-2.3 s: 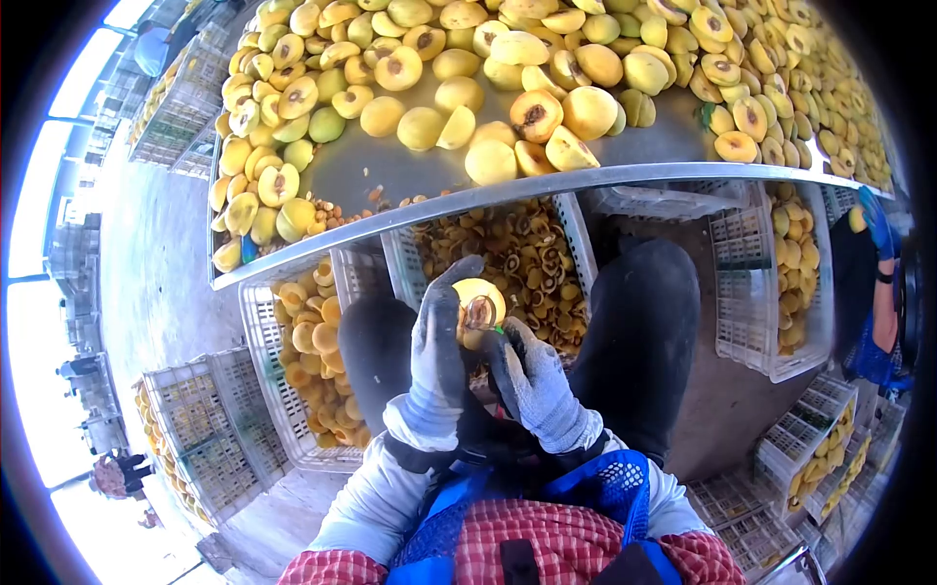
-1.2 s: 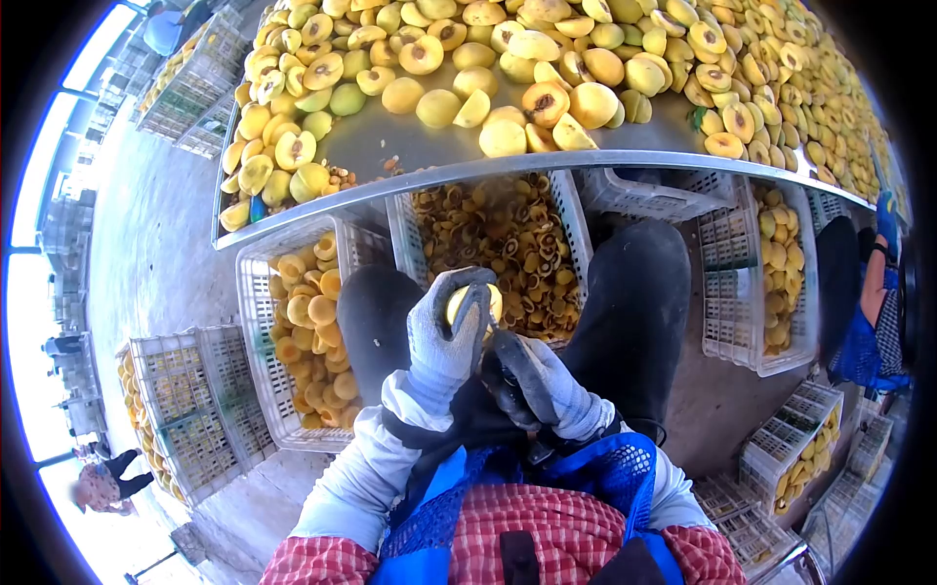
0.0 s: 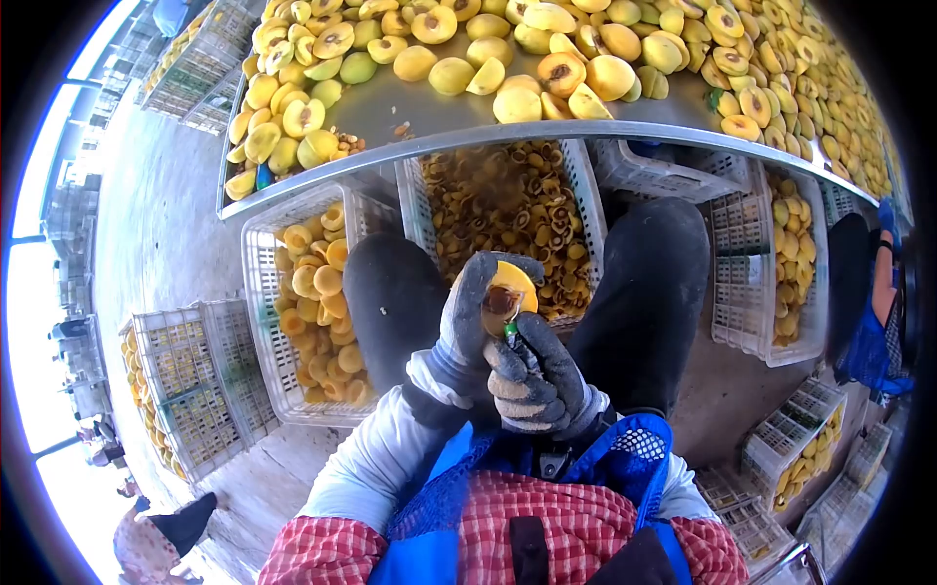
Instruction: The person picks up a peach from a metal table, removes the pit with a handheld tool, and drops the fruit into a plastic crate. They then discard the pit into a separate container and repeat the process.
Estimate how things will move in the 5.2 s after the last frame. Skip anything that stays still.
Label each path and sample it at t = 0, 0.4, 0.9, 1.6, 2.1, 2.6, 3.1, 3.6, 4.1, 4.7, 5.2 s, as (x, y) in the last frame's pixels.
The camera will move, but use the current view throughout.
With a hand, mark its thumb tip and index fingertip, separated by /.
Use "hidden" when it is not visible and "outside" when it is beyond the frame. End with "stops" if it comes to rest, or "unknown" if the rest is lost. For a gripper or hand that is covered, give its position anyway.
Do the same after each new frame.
pitting tool with metal loop and green collar: (511, 331) (533, 329) (470, 306) (501, 280) (544, 227) (526, 225) (562, 190) (526, 250) (494, 298) (522, 286) (527, 309)
yellow peach half: (508, 294) (427, 281) (441, 278) hidden hidden hidden hidden hidden hidden hidden hidden
yellow peach half: (451, 76) (451, 76) (451, 76) (451, 76) (451, 76) (462, 103) (517, 188) (483, 221) (487, 250) (488, 257) (518, 257)
left hand: (479, 258)/(522, 266) (433, 279)/(412, 244) (435, 284)/(440, 254) (298, 270)/(273, 256) (461, 88)/(454, 53) (478, 111)/(458, 87) (532, 181)/(513, 143) (485, 200)/(489, 193) (483, 241)/(479, 227) (474, 241)/(484, 235) (526, 247)/(525, 227)
right hand: (526, 314)/(511, 368) (553, 312)/(540, 374) (458, 337)/(463, 271) (483, 310)/(503, 254) (533, 242)/(532, 222) (519, 237)/(512, 234) (544, 202)/(527, 203) (524, 270)/(527, 253) (501, 308)/(509, 263) (514, 306)/(520, 288) (534, 319)/(510, 333)

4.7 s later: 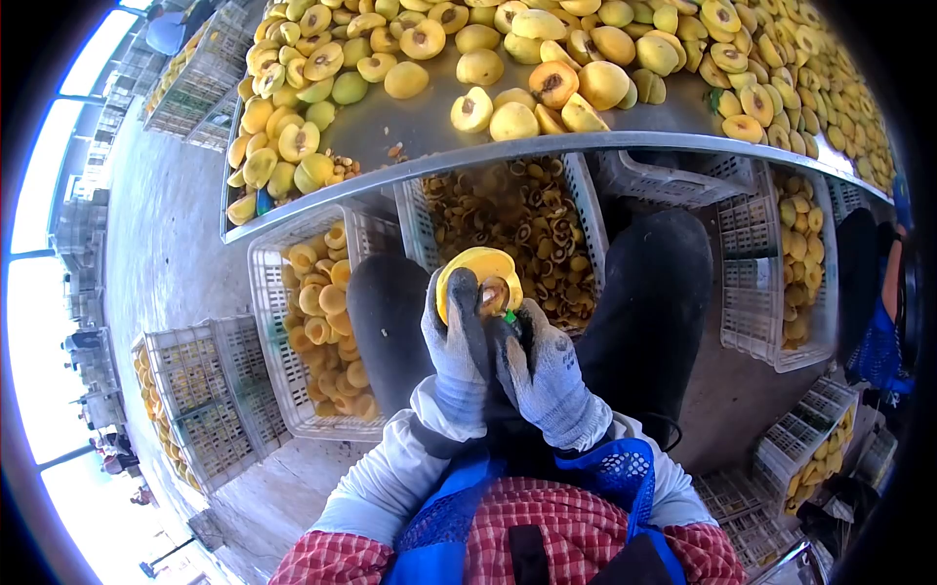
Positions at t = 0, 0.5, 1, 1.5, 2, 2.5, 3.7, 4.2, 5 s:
pitting tool with metal loop and green collar: (509, 317) (515, 339) (510, 329) (523, 271) (545, 231) (531, 270) (523, 249) (562, 213) (495, 287)
yellow peach half: (479, 285) (507, 286) (316, 301) hidden hidden hidden hidden hidden hidden
yellow peach half: (406, 80) (406, 80) (406, 80) (412, 74) (485, 203) (465, 262) (265, 118) hidden hidden
pale yellow peach half: (471, 110) (471, 110) (471, 110) (471, 110) (471, 110) (471, 110) (471, 110) (490, 121) (461, 255)
left hand: (459, 275)/(472, 264) (510, 281)/(512, 256) (332, 307)/(308, 294) (436, 76)/(396, 58) (475, 172)/(490, 156) (465, 244)/(466, 228) (293, 121)/(284, 104) (491, 155)/(500, 90) (443, 238)/(454, 221)
right hand: (501, 338)/(508, 319) (522, 350)/(499, 363) (524, 315)/(505, 366) (531, 265)/(506, 302) (540, 231)/(521, 248) (512, 298)/(519, 273) (523, 261)/(514, 258) (552, 218)/(537, 215) (492, 306)/(503, 291)

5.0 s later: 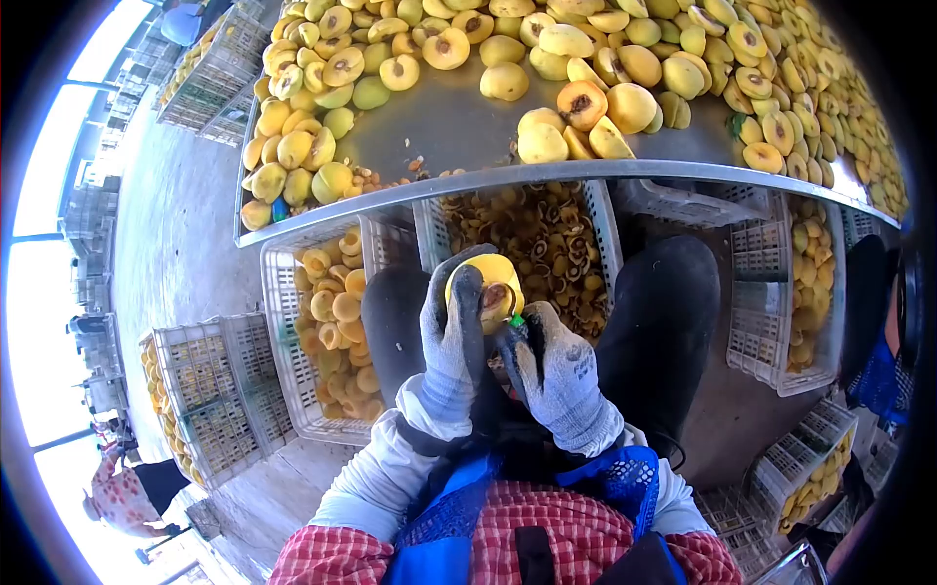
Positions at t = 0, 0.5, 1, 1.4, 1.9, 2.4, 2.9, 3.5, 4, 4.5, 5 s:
pitting tool with metal loop and green collar: (517, 320) (514, 356) (505, 340) (555, 290) (586, 263) (747, 287) (810, 302) (819, 313) (826, 323) (659, 347) (555, 348)
pale yellow peach half: (486, 291) (508, 314) (338, 310) hidden hidden hidden hidden hidden hidden hidden hidden
yellow peach half: (542, 143) (542, 143) (542, 143) (553, 135) (647, 173) hidden hidden hidden hidden (636, 311) (531, 326)
left hand: (470, 276)/(480, 253) (495, 300)/(513, 289) (346, 300)/(324, 285) (572, 143)/(526, 125) (591, 174)/(573, 98) (612, 177)/(629, 130) (651, 226)/(646, 211) (628, 210)/(617, 200) (653, 240)/(642, 225) (648, 328)/(645, 260) (514, 316)/(533, 284)
right hand: (513, 340)/(524, 324) (529, 345)/(497, 384) (526, 328)/(498, 371) (563, 287)/(537, 316) (595, 265)/(562, 277) (747, 287)/(721, 272) (816, 312)/(800, 286) (813, 300)/(798, 280) (830, 329)/(816, 303) (667, 367)/(658, 350) (544, 370)/(555, 354)

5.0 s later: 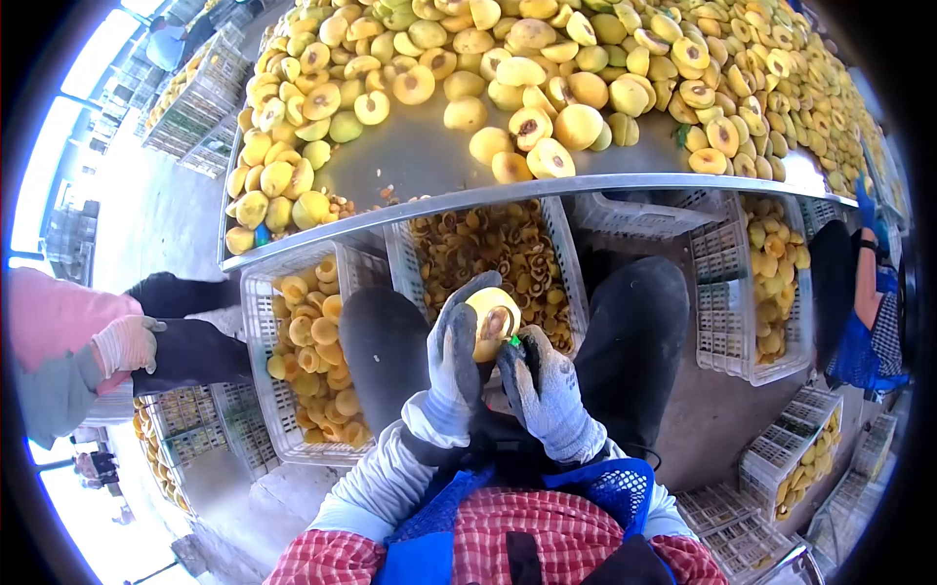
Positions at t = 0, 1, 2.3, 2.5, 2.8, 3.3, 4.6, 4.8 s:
pitting tool with metal loop and green collar: (514, 341) (468, 345) (526, 286) (504, 302) (478, 332) (489, 304) (477, 341) (489, 332)
yellow peach half: (490, 322) (433, 318) hidden hidden hidden hidden hidden hidden
yellow peach half: (490, 145) (490, 145) (504, 254) (487, 271) (484, 303) hidden hidden hidden
orange-yellow peach half: (511, 167) (511, 167) (511, 167) (511, 167) (511, 167) (511, 167) (478, 312) (352, 326)
left hand: (473, 309)/(490, 285) (406, 298)/(438, 295) (498, 235)/(502, 224) (481, 259)/(479, 242) (453, 287)/(476, 282) (442, 209)/(420, 181) (447, 291)/(471, 286) (357, 316)/(346, 302)
right hand: (505, 360)/(514, 347) (484, 332)/(457, 369) (516, 301)/(509, 285) (497, 320)/(494, 298) (495, 320)/(481, 362) (510, 297)/(487, 331) (490, 328)/(470, 373) (506, 322)/(482, 362)

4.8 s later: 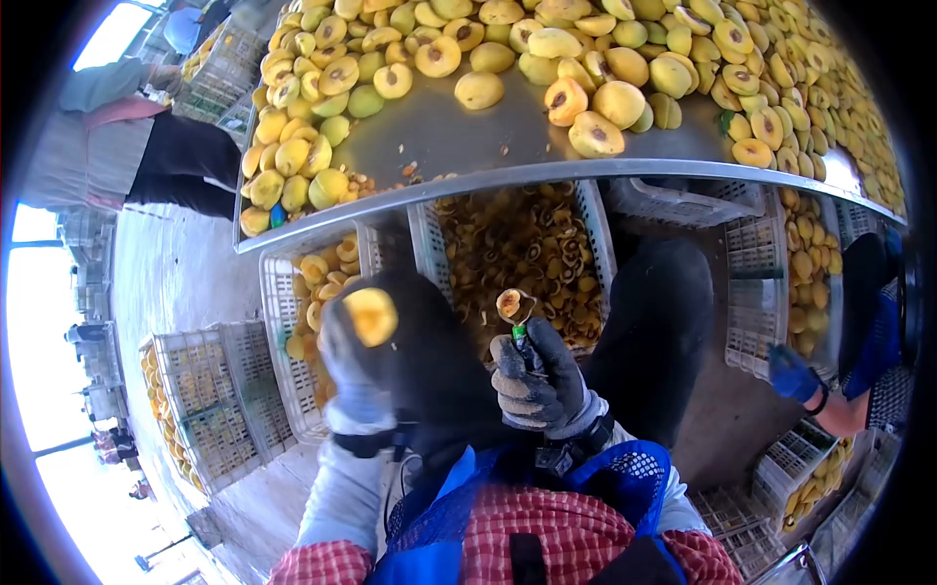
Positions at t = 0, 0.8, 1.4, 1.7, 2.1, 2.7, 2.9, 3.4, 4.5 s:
pitting tool with metal loop and green collar: (518, 332) (618, 261) (535, 313) (530, 325) (529, 331) (516, 351) (516, 350) (497, 358) (509, 325)
large yellow peach half: (596, 136) (590, 138) (520, 278) (514, 288) (517, 293) (517, 297) (517, 311) (511, 323) (326, 341)
left hand: (374, 307)/(363, 290) (599, 141)/(580, 118) (511, 264)/(507, 240) (495, 279)/(496, 254) (502, 287)/(498, 257) (530, 294)/(526, 258) (525, 298)/(536, 282) (491, 301)/(505, 297) (311, 340)/(306, 326)
right hand: (537, 321)/(509, 366) (614, 269)/(592, 276) (529, 333)/(527, 309) (523, 342)/(518, 314) (525, 346)/(516, 324) (536, 329)/(516, 376) (533, 334)/(512, 370) (516, 347)/(499, 395) (480, 355)/(483, 328)

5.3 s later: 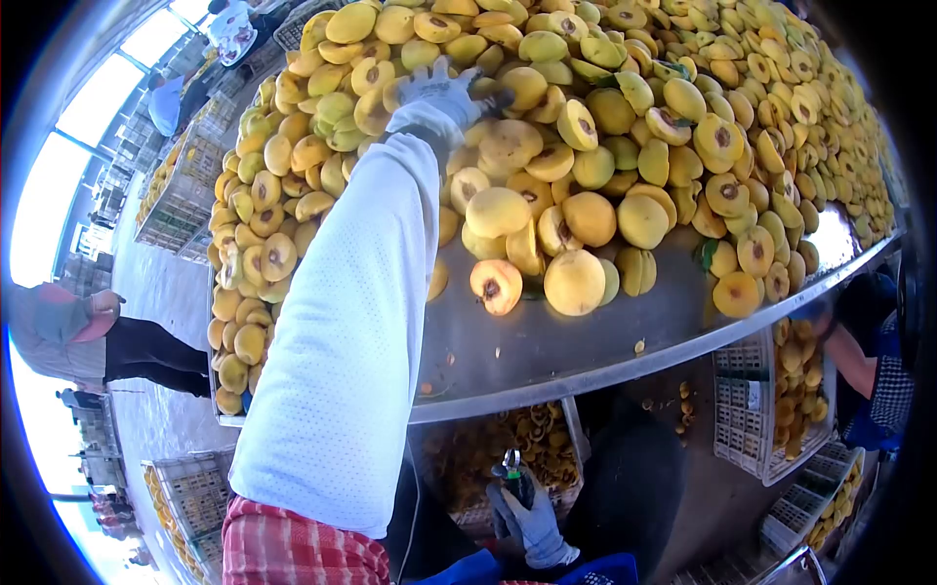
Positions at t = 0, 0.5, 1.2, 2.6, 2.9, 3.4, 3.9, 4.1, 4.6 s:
pitting tool with metal loop and green collar: (512, 474) (495, 479) (496, 545) (460, 571) (453, 546) (498, 514) (461, 551) (453, 563) (458, 565)
yellow peach half: hidden hidden (446, 546) (336, 537) hidden hidden hidden hidden hidden
yellow peach half: (435, 278) (435, 278) (435, 278) (435, 278) (435, 278) (395, 417) (435, 522) (445, 522) (315, 508)
left hand: (504, 102)/(472, 63) (499, 206)/(476, 153) (436, 562)/(438, 526) (332, 540)/(312, 514) (352, 467)/(328, 448) (401, 480)/(389, 403) (432, 550)/(421, 516) (436, 556)/(434, 523) (314, 509)/(291, 495)
right hand: (498, 492)/(498, 477) (481, 493)/(479, 480) (468, 562)/(465, 541) (478, 557)/outside (468, 537)/(449, 569) (501, 519)/(478, 531) (453, 565)/(455, 551) (453, 576)/(437, 573) (473, 554)/outside

